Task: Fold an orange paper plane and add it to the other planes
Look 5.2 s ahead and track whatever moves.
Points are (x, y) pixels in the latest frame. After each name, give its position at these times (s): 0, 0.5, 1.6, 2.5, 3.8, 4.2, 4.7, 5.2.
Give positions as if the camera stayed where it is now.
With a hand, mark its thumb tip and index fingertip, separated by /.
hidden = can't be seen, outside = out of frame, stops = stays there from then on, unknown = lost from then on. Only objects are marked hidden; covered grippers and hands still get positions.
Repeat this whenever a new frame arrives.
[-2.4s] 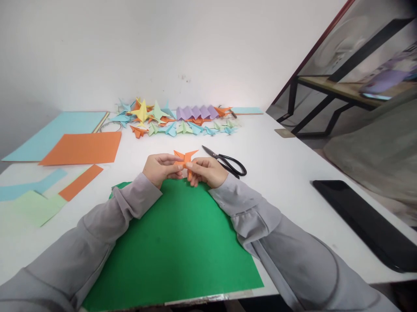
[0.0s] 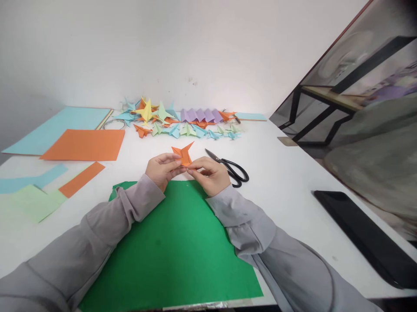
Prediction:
left hand: (184, 161)/(180, 158) (191, 166)/(188, 152) (191, 166)/(187, 166) (191, 164)/(178, 162) (190, 162)/(177, 159) (192, 161)/(177, 159) (191, 162)/(178, 160) (193, 164)/(179, 158)
right hand: (188, 169)/(185, 168) (191, 164)/(190, 162) (189, 165)/(189, 167) (189, 163)/(195, 164) stops

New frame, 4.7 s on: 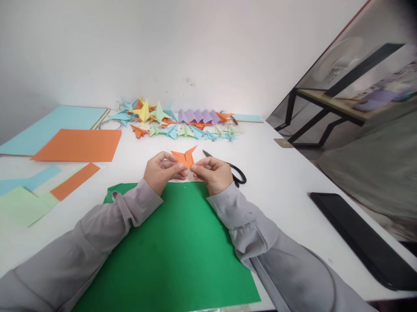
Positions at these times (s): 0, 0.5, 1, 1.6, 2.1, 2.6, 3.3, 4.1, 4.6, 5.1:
left hand: (188, 164)/(175, 162) (190, 166)/(176, 160) (192, 170)/(177, 161) (193, 171)/(181, 163) (194, 172)/(180, 163) (194, 173)/(184, 164) (192, 173)/(183, 163) (190, 173)/(182, 164) (191, 173)/(182, 163) (187, 172)/(181, 162)
right hand: (188, 167)/(196, 166) (187, 168)/(196, 167) (187, 169)/(195, 169) (186, 172)/(195, 167) (185, 171)/(189, 177) (187, 171)/(194, 179) (189, 172)/(192, 179) (189, 173)/(188, 179) stops

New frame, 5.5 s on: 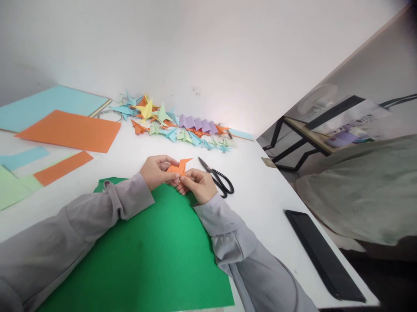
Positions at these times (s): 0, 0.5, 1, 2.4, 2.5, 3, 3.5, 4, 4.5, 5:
left hand: (182, 177)/(179, 166) (182, 178)/(180, 167) (183, 176)/(167, 146) (183, 184)/(185, 156) (184, 183)/(188, 170) (181, 173)/(180, 168) (183, 172)/(180, 169) (183, 170)/(178, 169) (181, 168)/(171, 157) (186, 172)/(177, 169)
right hand: (178, 176)/(181, 182) (179, 179)/(182, 182) (181, 171)/(185, 178) (187, 171)/(189, 172) (184, 172)/(186, 174) (182, 174)/(186, 167) (181, 171)/(183, 171) (180, 173)/(182, 177) (183, 169)/(183, 174) (178, 176)/(181, 178)

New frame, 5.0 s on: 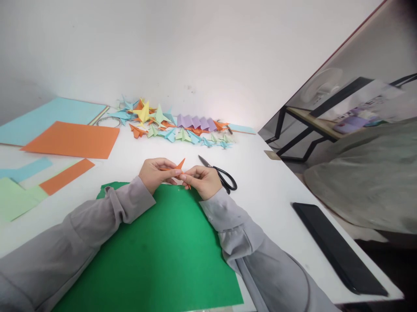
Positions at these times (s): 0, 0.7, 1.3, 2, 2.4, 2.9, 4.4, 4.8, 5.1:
orange origami paper plane: (179, 167) (182, 170) (186, 171) (188, 172) (189, 169) (189, 170) (179, 181) (177, 184) (178, 187)
left hand: (186, 172)/(177, 169) (185, 172)/(179, 168) (185, 174)/(178, 166) (183, 169)/(180, 168) (180, 168)/(176, 158) (182, 169)/(173, 164) (188, 180)/(182, 179) (191, 179)/(181, 179) (189, 177)/(181, 178)
right hand: (178, 177)/(182, 179) (179, 177)/(186, 179) (184, 172)/(189, 177) (182, 173)/(188, 178) (184, 171)/(190, 176) (183, 173)/(188, 175) (174, 186)/(183, 189) (176, 186)/(184, 189) (175, 190)/(183, 191)

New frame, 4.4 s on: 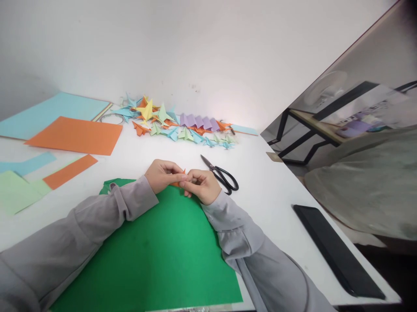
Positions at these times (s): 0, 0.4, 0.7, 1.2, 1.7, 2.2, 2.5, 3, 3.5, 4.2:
orange origami paper plane: (181, 179) (179, 182) (179, 185) (180, 181) (181, 177) (182, 173) (181, 171) (178, 168) (179, 169) (181, 169)
left hand: (190, 179)/(184, 178) (193, 177)/(183, 177) (191, 176)/(183, 176) (190, 170)/(185, 173) (186, 172)/(181, 165) (187, 176)/(184, 170) (187, 172)/(181, 167) (185, 170)/(179, 167) (186, 173)/(180, 169) (188, 180)/(182, 172)
right hand: (176, 184)/(184, 187) (178, 184)/(185, 188) (177, 188)/(184, 190) (178, 184)/(186, 187) (188, 173)/(186, 182) (186, 173)/(185, 181) stops

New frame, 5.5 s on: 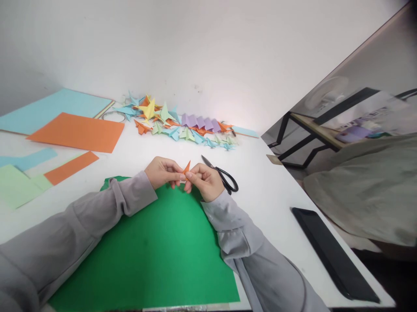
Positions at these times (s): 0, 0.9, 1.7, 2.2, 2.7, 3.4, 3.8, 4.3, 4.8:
orange origami paper plane: (186, 171) (188, 172) (185, 171) (184, 171) (179, 173) (177, 175) (182, 172) stops
left hand: (191, 179)/(184, 176) (189, 178)/(186, 169) (182, 167)/(185, 164) (187, 177)/(187, 164) (184, 180)/(182, 170) (178, 181)/(183, 170) (187, 180)/(183, 177) stops
right hand: (184, 173)/(189, 178) (191, 168)/(193, 174) (191, 169)/(191, 174) (186, 176)/(189, 170) (180, 182)/(185, 173) (179, 181)/(181, 181) (181, 179)/(183, 178) (183, 178)/(185, 174) (183, 179)/(184, 173)

